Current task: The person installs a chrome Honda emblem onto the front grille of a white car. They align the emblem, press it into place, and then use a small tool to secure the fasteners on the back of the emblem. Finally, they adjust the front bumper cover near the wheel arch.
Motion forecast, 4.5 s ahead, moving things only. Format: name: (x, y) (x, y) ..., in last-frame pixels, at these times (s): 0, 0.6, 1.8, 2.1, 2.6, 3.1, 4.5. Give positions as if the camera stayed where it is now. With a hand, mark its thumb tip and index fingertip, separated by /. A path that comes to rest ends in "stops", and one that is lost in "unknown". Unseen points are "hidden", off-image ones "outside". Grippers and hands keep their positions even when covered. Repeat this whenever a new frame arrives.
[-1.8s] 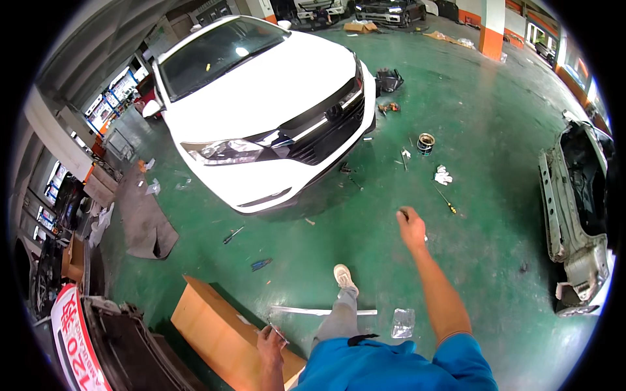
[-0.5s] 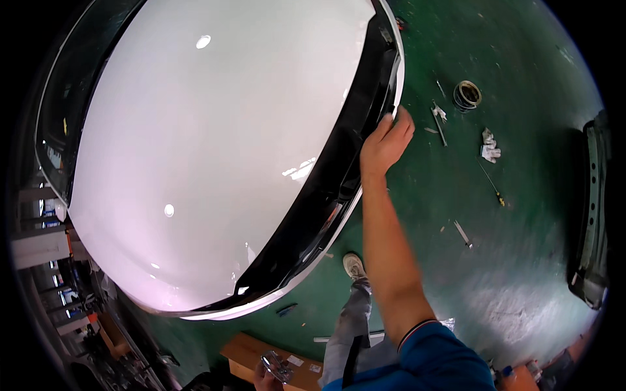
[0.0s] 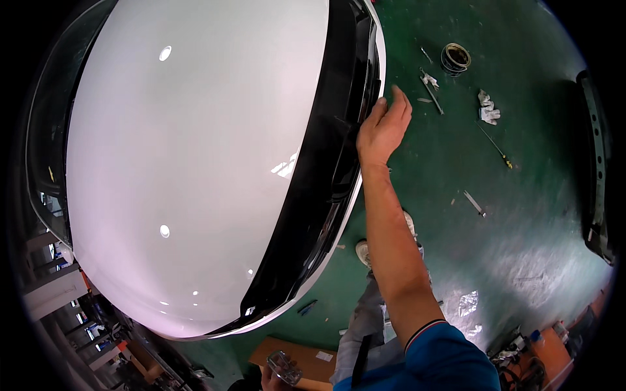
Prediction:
chrome Honda emblem: (284, 367) (282, 363) (282, 362) (286, 360) (286, 356) (292, 354) (299, 350)
left hand: (273, 365)/(276, 355) (268, 362)/(276, 352) (270, 357)/(278, 349) (274, 354)/(284, 350) (276, 350)/(284, 344) (283, 346)/(291, 343) (293, 346)/(297, 341)
right hand: (378, 102)/(393, 89) (391, 77)/(404, 66) (375, 146)/(389, 133) (369, 117)/(384, 105) (382, 161)/(401, 150) (328, 222)/(331, 193) (338, 188)/(340, 140)

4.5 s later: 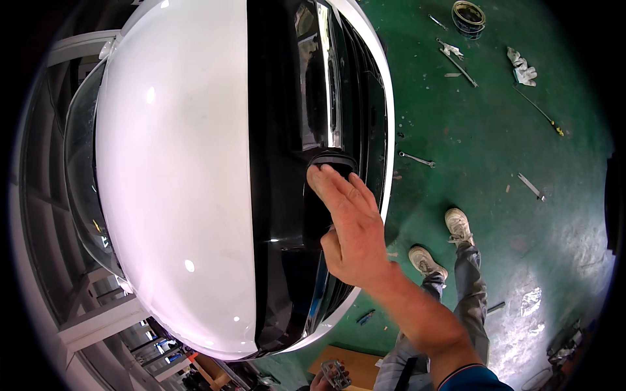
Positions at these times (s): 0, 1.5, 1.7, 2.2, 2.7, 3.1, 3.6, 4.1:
chrome Honda emblem: (335, 374) (338, 372) (339, 374) (341, 374) (351, 373) (376, 369) (402, 316) (389, 289)
left hand: (328, 371)/(336, 365) (331, 369)/(337, 363) (332, 369)/(339, 363) (333, 369)/(338, 364) (346, 370)/(349, 363) (376, 390)/(359, 355) (444, 298)/(358, 339) (415, 273)/(358, 312)
right hand: (334, 228)/(314, 175) (328, 214)/(327, 151) (339, 208)/(339, 148) (404, 226)/(414, 188) (390, 321)/(385, 287) (472, 210)/(463, 192) (464, 265)/(440, 227) (419, 270)/(403, 250)

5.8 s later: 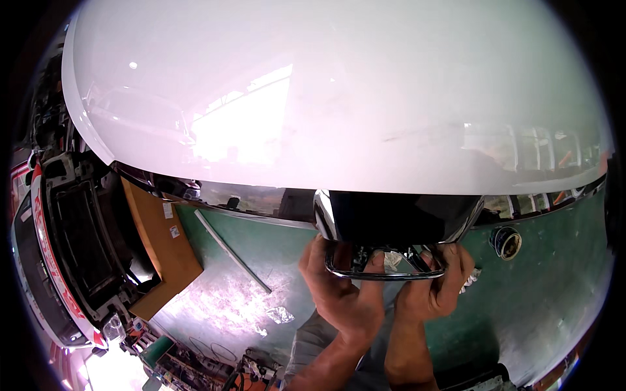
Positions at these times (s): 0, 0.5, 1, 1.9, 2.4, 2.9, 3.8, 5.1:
chrome Honda emblem: (384, 261) (394, 256) (403, 220) (382, 229) (371, 253) (378, 261) (375, 262) (365, 245)
left hand: (378, 257)/(320, 238) (364, 266)/(321, 243) (345, 232)/(332, 221) (374, 228)/(322, 211) (369, 248)/(311, 231) (372, 256)/(317, 240) (368, 248)/(320, 240) (342, 246)/(303, 231)
right hand: (423, 255)/(443, 243) (430, 265)/(458, 247) (445, 233)/(469, 224) (416, 243)/(435, 256) (399, 252)/(423, 259) (415, 271)/(435, 258) (420, 259)/(430, 246) (409, 249)/(430, 245)

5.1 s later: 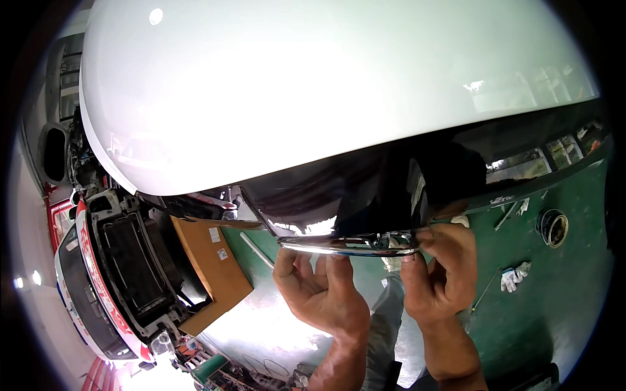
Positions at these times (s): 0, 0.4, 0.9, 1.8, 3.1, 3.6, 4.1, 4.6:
chrome Honda emblem: (349, 245) (351, 244) (351, 243) (396, 230) (422, 245) (412, 238) (423, 243) (406, 250)
left hand: (330, 248)/(292, 237) (331, 250)/(296, 241) (328, 249)/(294, 240) (372, 243)/(318, 233) (384, 251)/(326, 238) (376, 251)/(317, 234) (383, 250)/(325, 235) (371, 254)/(321, 239)
right hand: (403, 247)/(419, 240) (403, 246)/(421, 234) (403, 246)/(424, 231) (443, 238)/(463, 224) (471, 244)/(490, 236) (461, 237)/(478, 231) (454, 244)/(462, 230) (430, 240)/(439, 233)

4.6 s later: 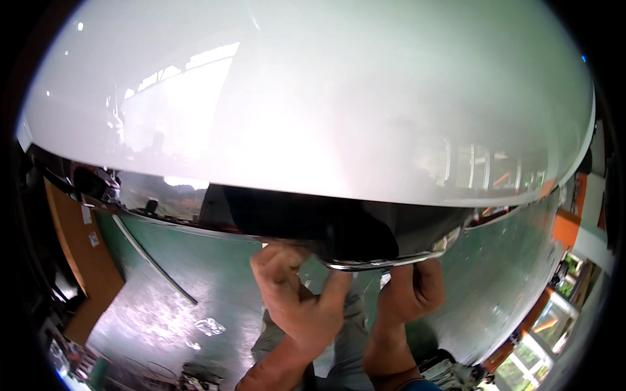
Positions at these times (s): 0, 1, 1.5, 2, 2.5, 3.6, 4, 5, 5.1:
chrome Honda emblem: (384, 263) (327, 258) (356, 246) (365, 241) (360, 242) (355, 227) (361, 234) (352, 232) (350, 238)
left hand: (340, 265)/(301, 252) (282, 253)/(250, 244) (322, 249)/(286, 250) (321, 249)/(316, 257) (322, 245)/(314, 252) (336, 234)/(313, 239) (327, 242)/(323, 243) (319, 233)/(318, 235) (321, 236)/(320, 238)
right hand: (397, 254)/(406, 249) (370, 256)/(383, 248) (377, 248)/(389, 248) (394, 250)/(374, 253) (386, 244)/(368, 255) (371, 248)/(353, 247) (377, 249)/(346, 260) (381, 233)/(362, 259) (384, 235)/(365, 262)

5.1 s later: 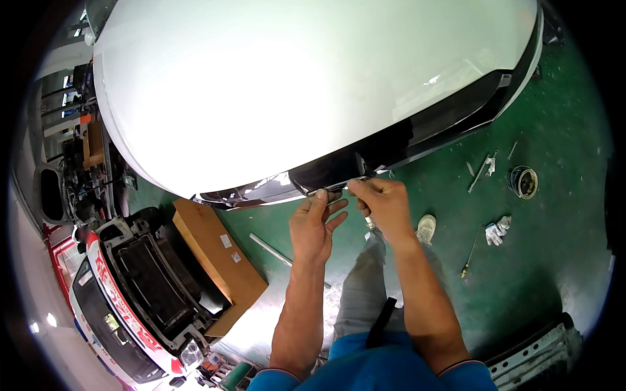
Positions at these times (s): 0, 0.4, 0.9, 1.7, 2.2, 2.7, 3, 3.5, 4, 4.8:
chrome Honda emblem: (338, 188) (342, 191) (352, 187) (350, 188) (350, 191) (353, 182) (349, 190) (350, 183) (341, 184) (340, 184)
left hand: (320, 190)/(332, 193) (325, 192)/(339, 197) (325, 198)/(333, 200) (329, 195)/(343, 199) (330, 197)/(342, 202) (332, 195)/(338, 201) (329, 197)/(327, 204) (323, 191)/(321, 199) (324, 189)/(318, 201) (327, 193)/(327, 179)
right hand: (350, 181)/(354, 199) (357, 184)/(369, 202) (358, 201)/(361, 197) (343, 190)/(349, 194) (339, 195)/(345, 192) (338, 191)/(343, 188) (352, 192)/(359, 192) (350, 196)/(359, 194) (365, 179)/(378, 182) (390, 190)/(393, 189)

